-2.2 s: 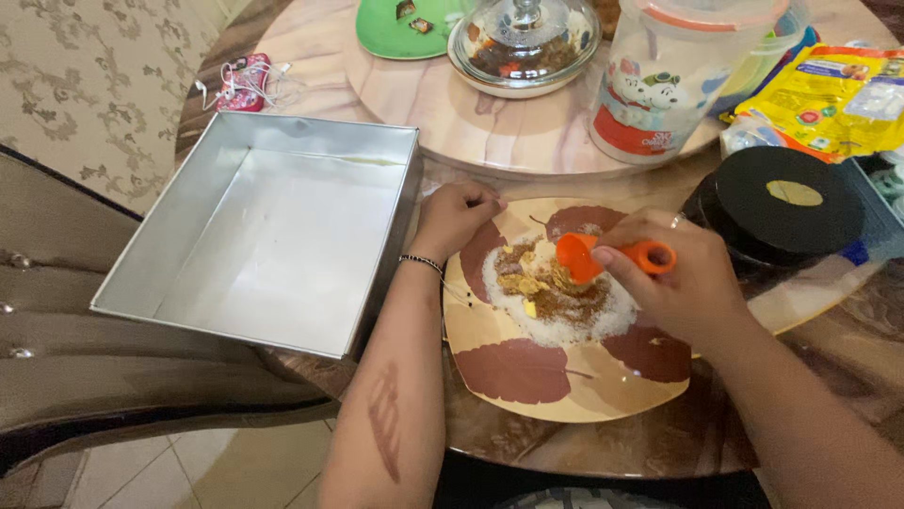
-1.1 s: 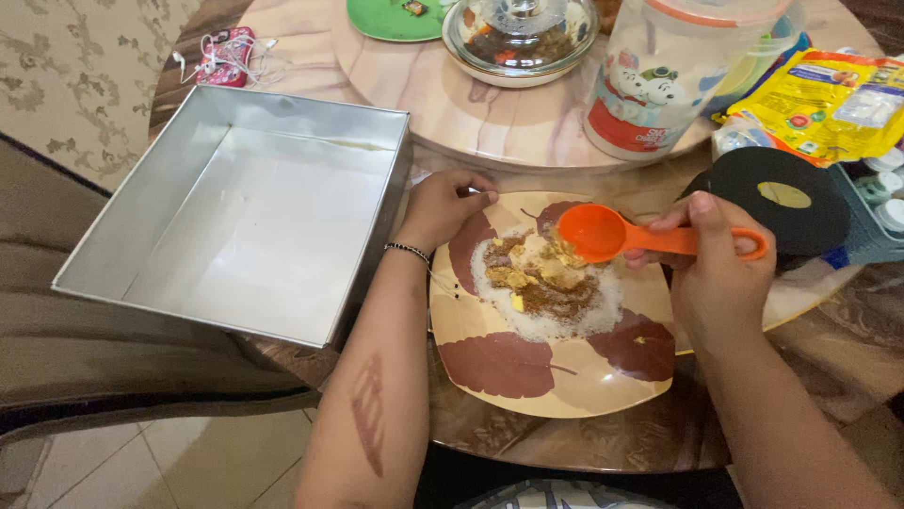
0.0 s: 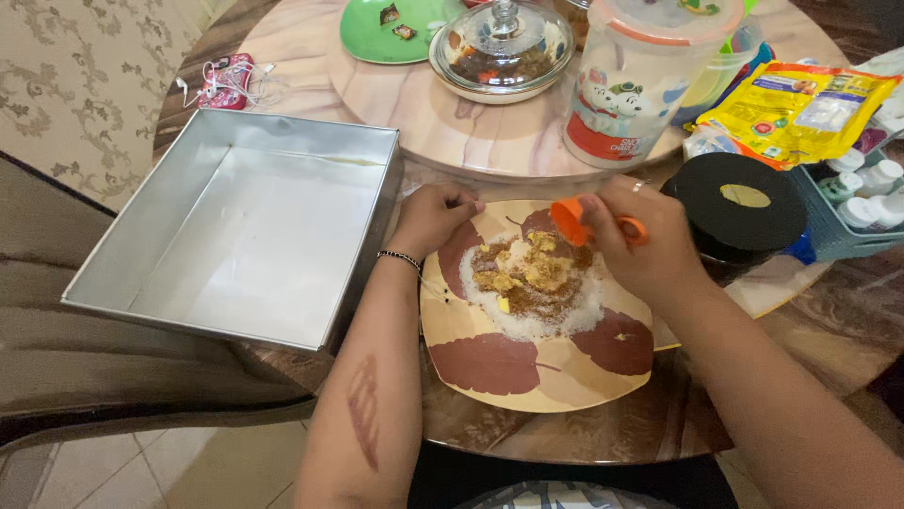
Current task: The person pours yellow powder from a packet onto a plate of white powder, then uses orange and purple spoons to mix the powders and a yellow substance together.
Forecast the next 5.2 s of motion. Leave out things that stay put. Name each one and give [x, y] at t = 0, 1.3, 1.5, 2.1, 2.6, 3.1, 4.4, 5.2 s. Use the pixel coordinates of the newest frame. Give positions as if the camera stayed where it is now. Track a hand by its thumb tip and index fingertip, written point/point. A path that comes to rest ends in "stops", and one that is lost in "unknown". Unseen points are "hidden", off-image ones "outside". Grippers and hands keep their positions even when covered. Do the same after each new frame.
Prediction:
orange measuring spoon: [583, 223] [523, 300] [504, 311] [519, 299] [541, 295] [534, 321] [518, 259] [500, 284]
right hand: [588, 196]/[593, 222] [537, 300]/[535, 318] [504, 360]/[516, 359] [528, 297]/[536, 314] [560, 296]/[561, 322] [541, 329]/[552, 348] [507, 260]/[534, 274] [481, 339]/[489, 323]

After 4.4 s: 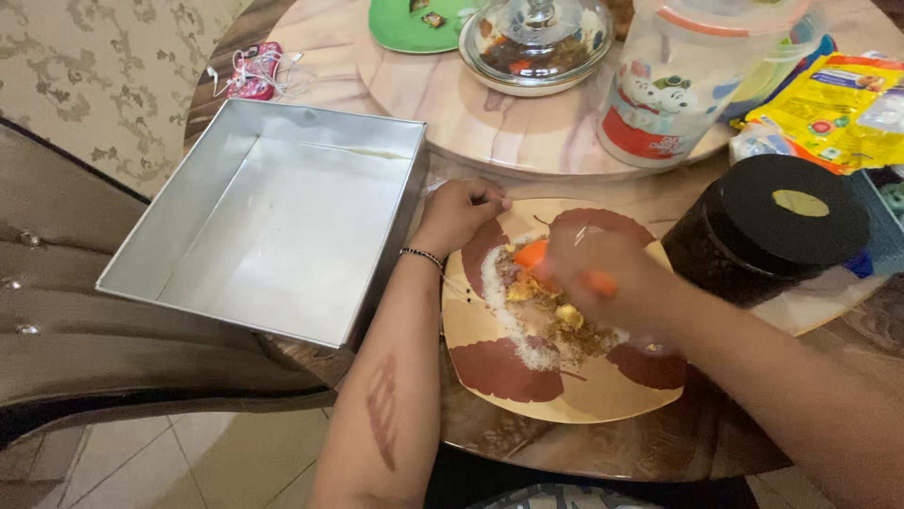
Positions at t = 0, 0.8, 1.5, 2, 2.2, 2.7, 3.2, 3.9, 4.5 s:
orange measuring spoon: [545, 263] [525, 289] [588, 249] [589, 237] [594, 231] [586, 231] [581, 217] [575, 226] [572, 222]
purple measuring spoon: hidden hidden hidden hidden hidden hidden hidden outside [801, 23]
left hand: [506, 205]/[503, 206] [506, 206]/[501, 206] [505, 206]/[502, 204] [588, 247]/[600, 196] [589, 246]/[598, 192] [583, 230]/[584, 209] [576, 222]/[576, 207] [570, 225]/[570, 211] [567, 221]/[569, 210]
right hand: [533, 264]/[561, 279] [503, 345]/[512, 328] [590, 204]/[580, 241] [578, 240]/[586, 195] [579, 243]/[594, 168] [863, 97]/[845, 53] outside outside unknown

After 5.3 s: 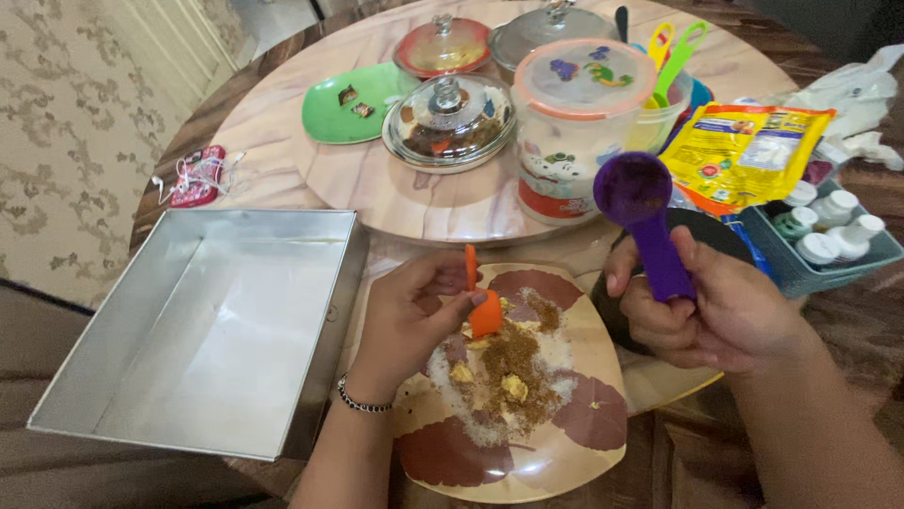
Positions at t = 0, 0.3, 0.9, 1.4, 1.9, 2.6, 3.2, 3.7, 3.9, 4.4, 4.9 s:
orange measuring spoon: [477, 298] [473, 295] [457, 293] [453, 293] [451, 290] [448, 291] stops
purple measuring spoon: [648, 229] [578, 260] [515, 329] [516, 345] [521, 319] [522, 335] [518, 340] [517, 342] [516, 343] [516, 324] [511, 335]
left hand: [483, 296]/[477, 268] [476, 290]/[467, 249] [459, 271]/[447, 243] [451, 266]/[443, 241] [442, 261]/[433, 238] [436, 259]/[429, 239] [433, 258]/[427, 241] [431, 258]/[425, 244] [428, 257]/[423, 246] [423, 254]/[420, 244] [419, 253]/[421, 250]
right hand: [682, 233]/[616, 287] [618, 277]/[585, 305] [569, 327]/[518, 320] [569, 371]/[516, 344] [571, 326]/[531, 315] [576, 359]/[522, 328] [575, 367]/[520, 336] [579, 375]/[517, 340] [566, 368]/[518, 341] [565, 332]/[526, 319] [557, 337]/[513, 329]

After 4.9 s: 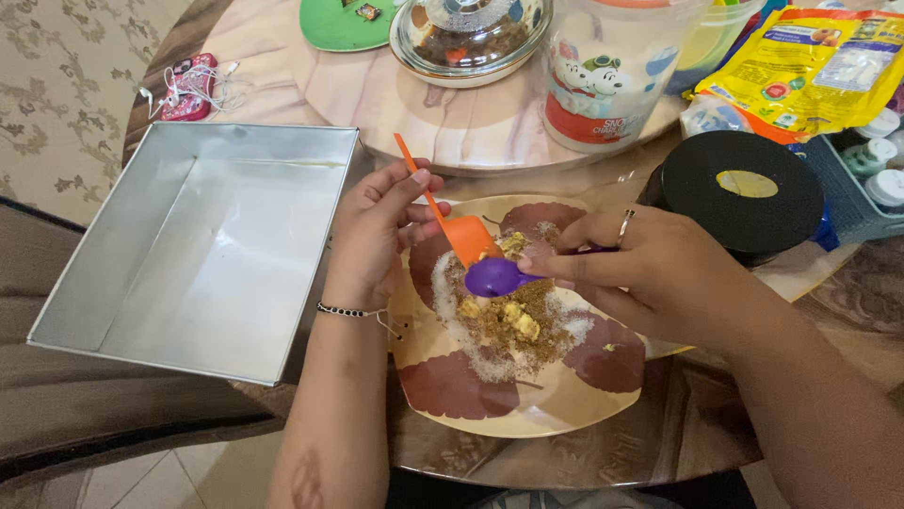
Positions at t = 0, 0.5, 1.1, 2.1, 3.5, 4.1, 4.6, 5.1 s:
orange measuring spoon: [449, 222] [444, 224] [452, 236] [453, 237] [450, 231] [477, 227] [460, 226] [425, 200]
purple measuring spoon: [524, 271] [529, 285] [534, 265] [556, 288] [572, 235] [579, 248] [545, 268] [559, 271]
left hand: [424, 177]/[427, 174] [419, 174]/[425, 175] [440, 185]/[447, 180] [439, 185]/[451, 177] [432, 203]/[416, 164] [462, 197]/[436, 165] [446, 185]/[432, 174] [386, 160]/[378, 161]
right hand: [575, 277]/[527, 265] [568, 290]/[524, 285] [582, 273]/[539, 252] [615, 292]/[562, 282] [603, 239]/[581, 222] [603, 247]/[582, 232] [599, 286]/[564, 259] [596, 287]/[565, 260]

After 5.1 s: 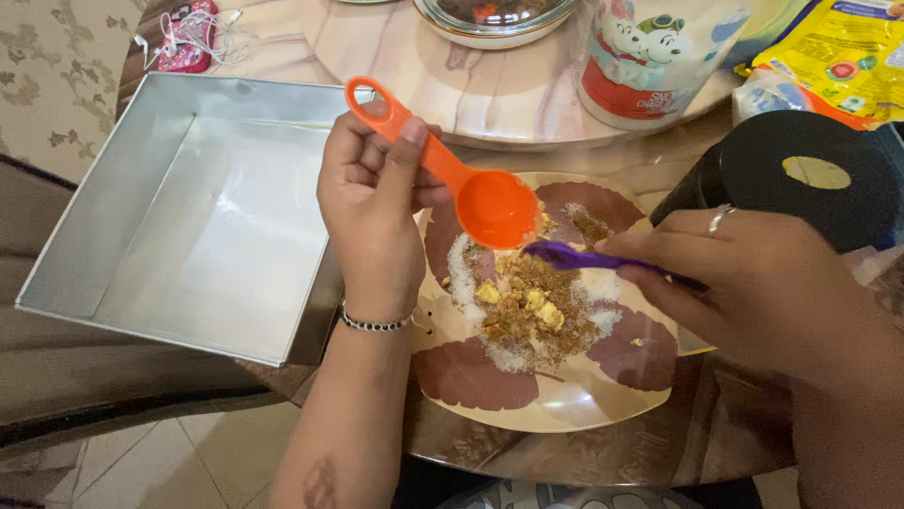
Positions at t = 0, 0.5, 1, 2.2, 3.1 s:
orange measuring spoon: [455, 174] [452, 168] [431, 152] [437, 153] [442, 159]
purple measuring spoon: [596, 260] [616, 222] [564, 225] [577, 317] [583, 308]
left hand: [414, 126]/[403, 126] [404, 121]/[400, 123] [386, 114]/[380, 114] [408, 115]/[407, 118] [412, 117]/[411, 123]
right hand: [637, 280]/[604, 249] [651, 237]/[631, 198] [599, 251]/[572, 216] [612, 350]/[595, 305] [610, 339]/[592, 299]

